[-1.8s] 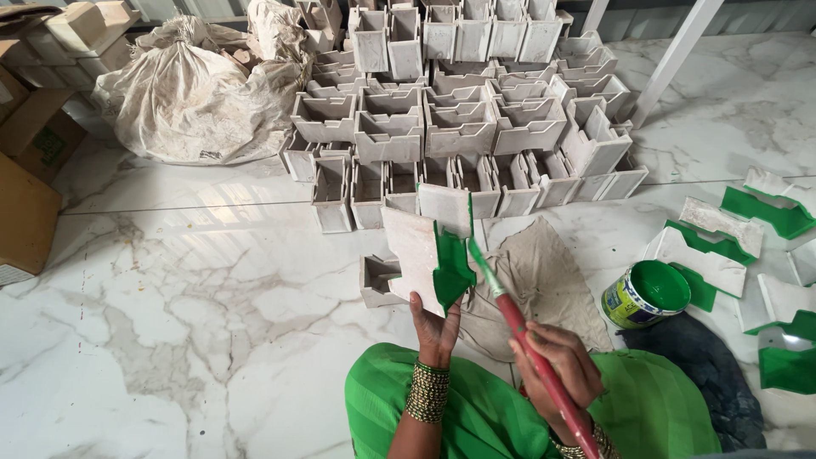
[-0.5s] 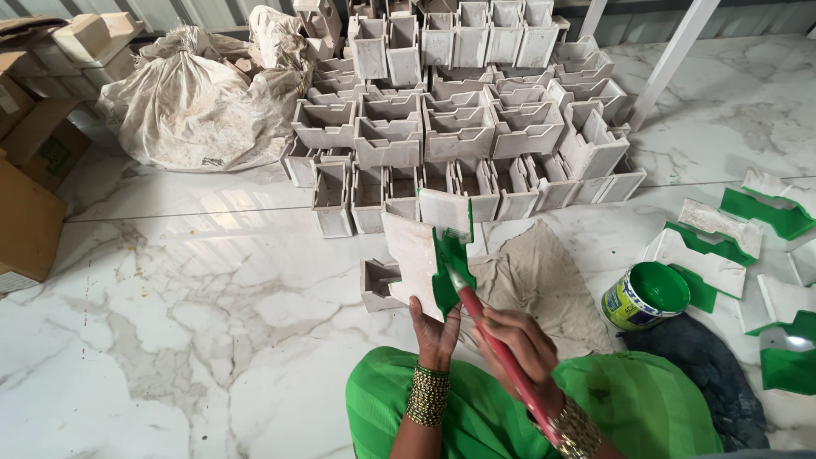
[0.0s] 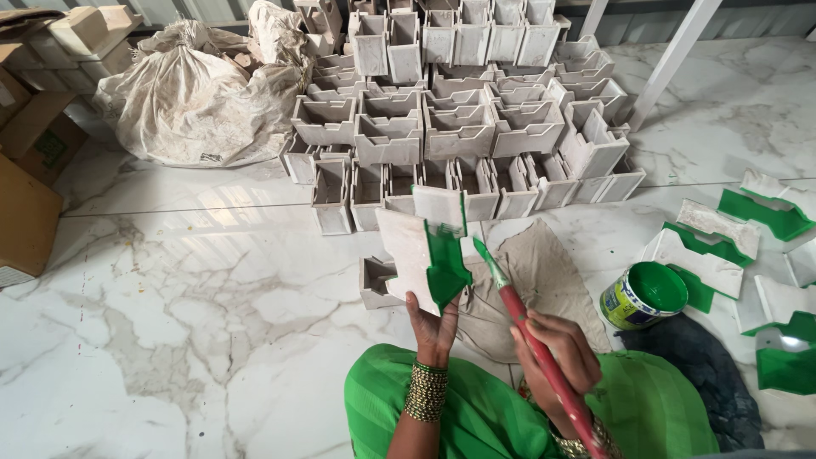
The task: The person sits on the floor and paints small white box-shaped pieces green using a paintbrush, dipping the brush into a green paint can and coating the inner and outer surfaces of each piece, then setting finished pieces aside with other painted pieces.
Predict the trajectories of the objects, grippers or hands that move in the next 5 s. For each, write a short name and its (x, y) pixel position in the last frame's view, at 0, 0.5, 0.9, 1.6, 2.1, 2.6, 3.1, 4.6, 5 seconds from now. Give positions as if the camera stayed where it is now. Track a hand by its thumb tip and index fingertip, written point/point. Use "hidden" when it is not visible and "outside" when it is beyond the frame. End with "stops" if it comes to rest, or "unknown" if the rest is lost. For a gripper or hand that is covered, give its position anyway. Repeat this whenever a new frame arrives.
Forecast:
white box piece with green interior: (423, 251) (428, 256) (422, 253) (415, 261) (413, 279) (405, 294) (406, 313) (423, 295) (420, 292)
red-handled paintbrush: (529, 335) (479, 335) (534, 357) (594, 364) (731, 322) (698, 327) (678, 331) (698, 349) (690, 342)
left hand: (407, 292)/(422, 266) (408, 296)/(429, 271) (406, 296)/(422, 269) (394, 298)/(419, 269) (392, 313)/(418, 283) (382, 326)/(411, 300) (379, 342)/(413, 319) (397, 321)/(418, 294) (395, 322)/(421, 296)
right hand: (511, 330)/(530, 326) (460, 323)/(472, 313) (520, 349)/(536, 345) (571, 352)/(589, 346) (699, 313)/(725, 304) (672, 321)/(686, 314) (653, 325)/(669, 321) (699, 327)/(703, 330) (693, 320)/(701, 326)

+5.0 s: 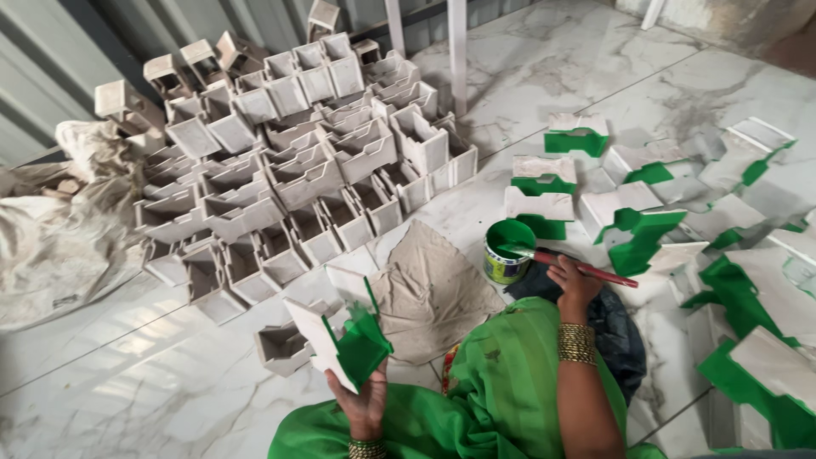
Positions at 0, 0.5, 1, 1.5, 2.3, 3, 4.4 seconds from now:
white box piece with green interior: (338, 329) (356, 317) (359, 315) (369, 309) stops
red-handled paintbrush: (567, 264) (577, 246) (430, 350) (429, 356) (438, 364) (442, 369) (462, 350)
left hand: (323, 368)/(342, 331) (336, 355)/(353, 328) (342, 355)/(360, 329) (350, 356)/(366, 329) (349, 355)/(366, 328) stops
right hand: (562, 246)/(570, 248) (569, 238)/(583, 237) (412, 350)/(418, 339) (407, 347)/(410, 337) (423, 360)/(429, 353) (427, 364)/(433, 355) (444, 344)/(453, 338)

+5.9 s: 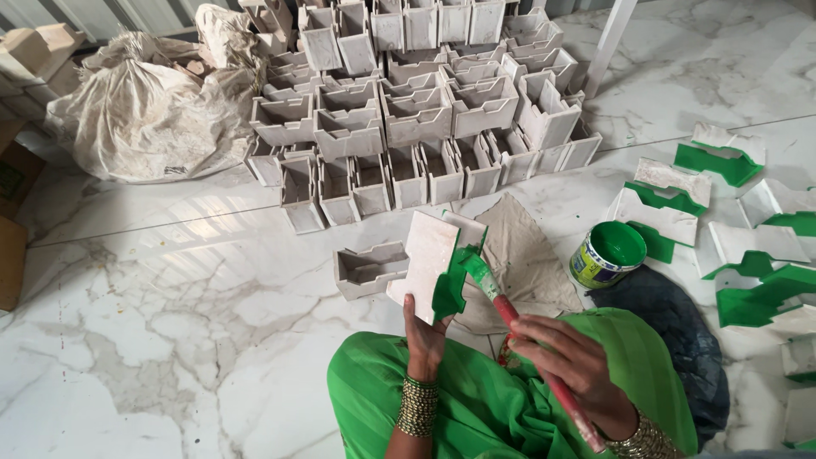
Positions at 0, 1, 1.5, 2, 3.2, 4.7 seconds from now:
red-handled paintbrush: (528, 343) (507, 300) (495, 300) (488, 296) (493, 289) (530, 283)
left hand: (405, 295)/(421, 280) (419, 288)/(444, 283) stops
right hand: (528, 355)/(517, 340) (485, 298)/(485, 284) (478, 297)/(476, 284) (472, 291)/(470, 280) (476, 287)/(472, 276) (511, 284)/(514, 268)

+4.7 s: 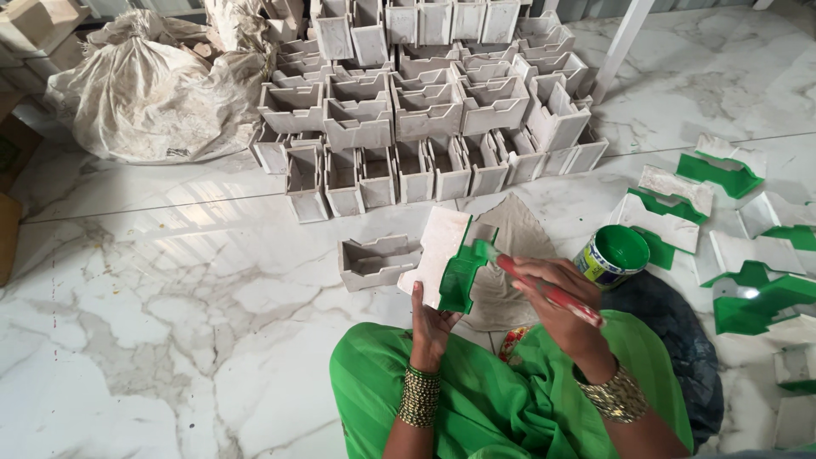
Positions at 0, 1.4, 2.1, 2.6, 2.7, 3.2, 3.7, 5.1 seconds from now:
white box piece with green interior: (449, 260) (448, 258) (446, 258) (446, 257) (448, 257) (438, 259) (428, 274) (447, 269)
red-handled paintbrush: (535, 282) (498, 259) (540, 271) (485, 258) (489, 261) (607, 249) (688, 285) (521, 276)
left hand: (415, 283)/(442, 277) (416, 281)/(442, 273) (415, 282)/(438, 274) (415, 281)/(440, 273) (416, 282)/(440, 274) (404, 283)/(430, 273) (393, 295)/(417, 284) (411, 290)/(437, 284)
right hand: (516, 282)/(520, 266) (480, 259)/(478, 244) (521, 271)/(526, 256) (471, 254)/(471, 240) (477, 256)/(476, 241) (589, 249)/(602, 237) (666, 275)/(689, 270) (506, 277)/(498, 267)

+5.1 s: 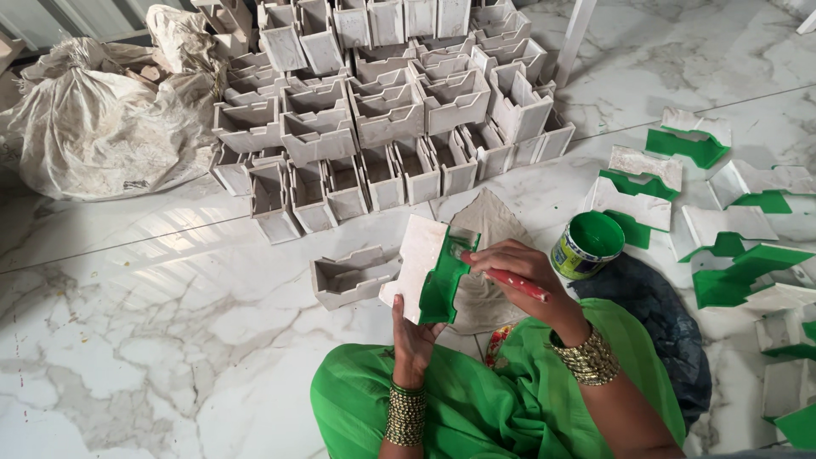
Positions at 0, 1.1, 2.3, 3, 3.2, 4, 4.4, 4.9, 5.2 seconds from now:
red-handled paintbrush: (500, 274) (502, 272) (484, 264) (529, 277) (504, 274) (497, 259) (531, 263) (600, 244) (635, 239)
right hand: (485, 276)/(475, 268) (489, 273)/(480, 266) (474, 263)/(464, 258) (523, 277)/(512, 270) (496, 276)/(485, 270) (482, 261)/(472, 252) (523, 267)/(516, 260) (572, 247)/(588, 234) (611, 238)/(627, 227)

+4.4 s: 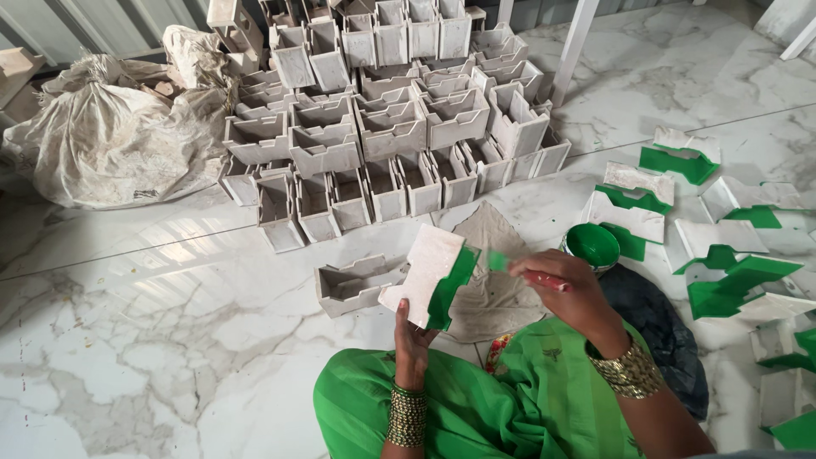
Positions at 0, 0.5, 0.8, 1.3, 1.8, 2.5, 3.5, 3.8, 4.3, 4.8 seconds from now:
white box piece with green interior: (430, 278) (421, 278) (422, 283) (409, 307) (408, 318) (414, 301) (409, 280) (420, 282) stops
red-handled paintbrush: (529, 273) (596, 255) (630, 251) (620, 263) (608, 273) (662, 297) (528, 316) (496, 326) (492, 316) (495, 325)
left hand: (400, 300)/(415, 293) (389, 303)/(409, 292) (390, 307)/(410, 297) (374, 330)/(392, 319) (372, 340)/(390, 330) (381, 322)/(400, 311) (384, 315)/(398, 294) (396, 316)/(407, 294) stops
right hand: (522, 277)/(515, 270) (569, 257)/(584, 245) (606, 250)/(621, 239) (597, 259)/(612, 253) (584, 272)/(598, 268) (653, 278)/(666, 281) (499, 306)/(522, 296) (472, 317)/(492, 310) (468, 306)/(487, 296) (469, 312)/(489, 305)

